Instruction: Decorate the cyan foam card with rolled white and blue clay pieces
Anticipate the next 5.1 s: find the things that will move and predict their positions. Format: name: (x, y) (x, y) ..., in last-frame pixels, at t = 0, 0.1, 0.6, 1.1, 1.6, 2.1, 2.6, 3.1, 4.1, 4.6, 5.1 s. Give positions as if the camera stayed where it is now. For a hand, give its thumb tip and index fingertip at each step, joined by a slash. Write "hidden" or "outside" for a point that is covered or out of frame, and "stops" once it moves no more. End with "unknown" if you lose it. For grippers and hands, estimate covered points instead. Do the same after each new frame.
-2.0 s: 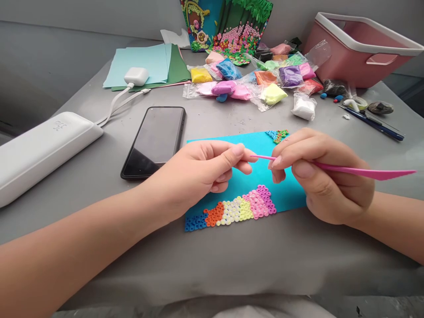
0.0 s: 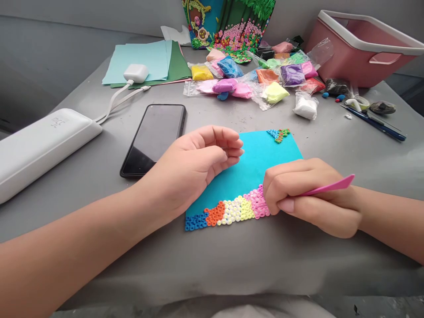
pink plastic sculpting tool: (313, 192) (313, 192) (316, 195) (313, 198) (335, 191) (337, 166) (333, 163) (330, 161) (334, 167) (334, 171) (327, 170)
small white clay lump: hidden hidden hidden hidden hidden (239, 141) (248, 149) (251, 152) (228, 166) hidden hidden
left hand: (232, 158)/(237, 143) (236, 157)/(238, 143) (242, 154)/(240, 145) (254, 151)/(242, 141) (252, 140)/(241, 130) (254, 128)/(248, 149) (258, 146)/(258, 148) (259, 150)/(259, 150) (250, 147)/(254, 157) (259, 145)/(240, 168) (266, 144)/(262, 170)
right hand: (281, 197)/(281, 223) (282, 197)/(282, 223) (284, 197)/(281, 224) (283, 200)/(282, 227) (289, 191)/(281, 217) (299, 163)/(279, 174) (294, 159)/(274, 170) (291, 156)/(272, 171) (294, 166)/(274, 175) (295, 167)/(272, 180) (289, 167)/(270, 180)

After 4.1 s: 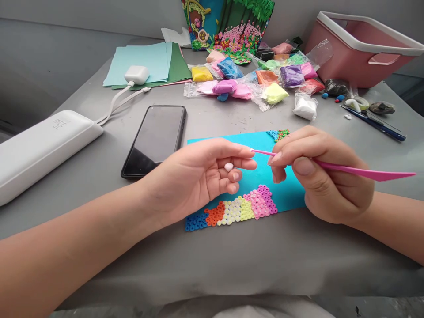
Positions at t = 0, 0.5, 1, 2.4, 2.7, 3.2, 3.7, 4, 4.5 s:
pink plastic sculpting tool: (333, 167) (333, 170) (327, 170) (329, 213) (326, 212) (327, 213) (323, 212) (323, 212) (343, 177)
small white clay lump: (229, 166) hidden hidden hidden hidden hidden hidden hidden (246, 164)
left hand: (250, 148)/(254, 158) (259, 146)/(241, 168) (266, 145)/(262, 170) (229, 162)/(251, 146) (231, 163)/(252, 148) (231, 162)/(251, 147) (241, 155)/(251, 145) (254, 135)/(249, 146) (262, 159)/(249, 145)
right hand: (293, 166)/(274, 175) (295, 167)/(272, 180) (289, 167)/(270, 181) (291, 210)/(297, 242) (293, 211)/(297, 240) (293, 213)/(296, 243) (293, 211)/(293, 240) (293, 213)/(294, 242) (303, 170)/(274, 184)

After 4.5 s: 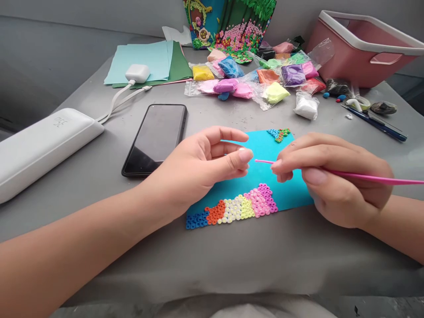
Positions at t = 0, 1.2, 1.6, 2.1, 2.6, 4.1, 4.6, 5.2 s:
pink plastic sculpting tool: (344, 175) (331, 166) (334, 163) (340, 161) (334, 171) (327, 170) (345, 173) (326, 164)
small white clay lump: (246, 163) (249, 160) (247, 161) (231, 163) hidden hidden hidden hidden
left hand: (262, 157)/(249, 143) (260, 150)/(263, 158) (253, 153)/(261, 147) (245, 149)/(252, 155) (265, 150)/(257, 164) (261, 146)/(261, 165) (240, 150)/(258, 147) (243, 155)/(263, 155)
right hand: (304, 169)/(275, 182) (297, 160)/(268, 166) (296, 156)/(271, 158) (307, 152)/(285, 141) (298, 166)/(267, 176) (292, 166)/(263, 173) (302, 164)/(280, 183) (290, 157)/(268, 170)

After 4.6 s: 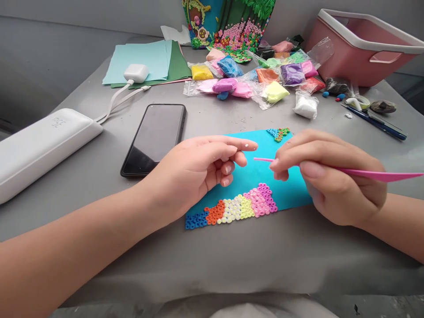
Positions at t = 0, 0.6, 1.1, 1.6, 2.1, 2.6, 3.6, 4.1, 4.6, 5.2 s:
pink plastic sculpting tool: (344, 172) (325, 163) (334, 204) (331, 205) (334, 204) (348, 159) (333, 159) (336, 156) (341, 154) (325, 163)
left hand: (239, 149)/(257, 147) (243, 155)/(262, 154) (240, 159)/(255, 146) (240, 148)/(253, 147) (241, 147)/(252, 148) (242, 146)/(241, 140) (263, 152)/(259, 154) (264, 153)/(260, 155) (256, 151)/(262, 139) (266, 151)/(263, 161)
right hand: (301, 163)/(279, 183) (290, 157)/(267, 170) (294, 206)/(292, 236) (292, 205)/(295, 233) (296, 206)/(293, 235) (309, 157)/(283, 172) (299, 156)/(276, 170) (300, 154)/(275, 165) (304, 149)/(276, 155) (292, 161)/(266, 174)

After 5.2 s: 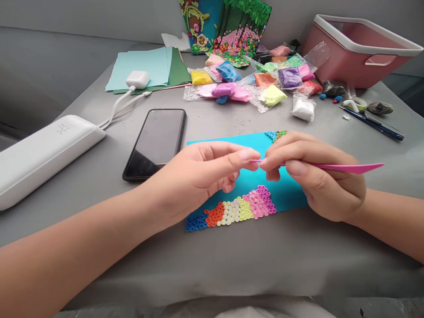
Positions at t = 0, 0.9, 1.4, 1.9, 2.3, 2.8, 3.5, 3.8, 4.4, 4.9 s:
pink plastic sculpting tool: (318, 166) (332, 163) (338, 163) (343, 158) (341, 154) (326, 160) (319, 163) (315, 162) (318, 158) (315, 167)
small white clay lump: hidden hidden (226, 156) (232, 152) (238, 149) (246, 145) (248, 152) (247, 152) (225, 156) hidden
left hand: (263, 155)/(260, 164) (245, 146)/(249, 145) (230, 167)/(246, 138) (254, 135)/(243, 147) (255, 137)/(247, 145) (260, 155)/(254, 146) (259, 170)/(256, 153) (261, 164)/(255, 153) (227, 151)/(242, 142) (254, 153)/(242, 161)
right hand: (287, 164)/(262, 177) (301, 159)/(273, 167) (307, 158)/(277, 165) (307, 155)/(277, 164) (307, 151)/(279, 162) (288, 160)/(266, 158) (285, 161)/(262, 166) (284, 157)/(261, 164) (283, 154)/(264, 156) (282, 162)/(263, 169)

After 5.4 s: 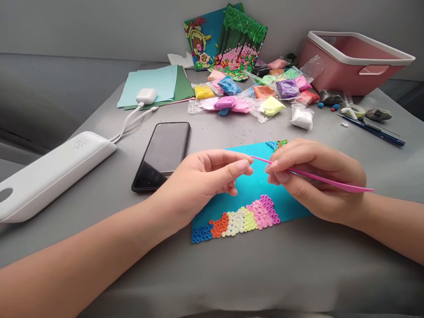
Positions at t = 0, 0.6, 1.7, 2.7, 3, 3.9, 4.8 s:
pink plastic sculpting tool: (311, 176) (311, 177) (305, 179) (302, 191) (301, 192) (308, 172) (306, 170)
small white clay lump: hidden hidden hidden (237, 164) (238, 166) (246, 166) (250, 170)
left hand: (256, 164)/(254, 167) (255, 158)/(250, 167) (255, 159)/(261, 174) (251, 164)/(245, 150) (255, 165)/(243, 152) (257, 168)/(251, 161) (260, 173)/(254, 166)
right hand: (279, 174)/(270, 178) (280, 176)/(270, 183) (276, 178)/(264, 190) (283, 197)/(280, 217) (281, 199)/(279, 219) (277, 173)/(271, 186) (277, 172)/(269, 183)

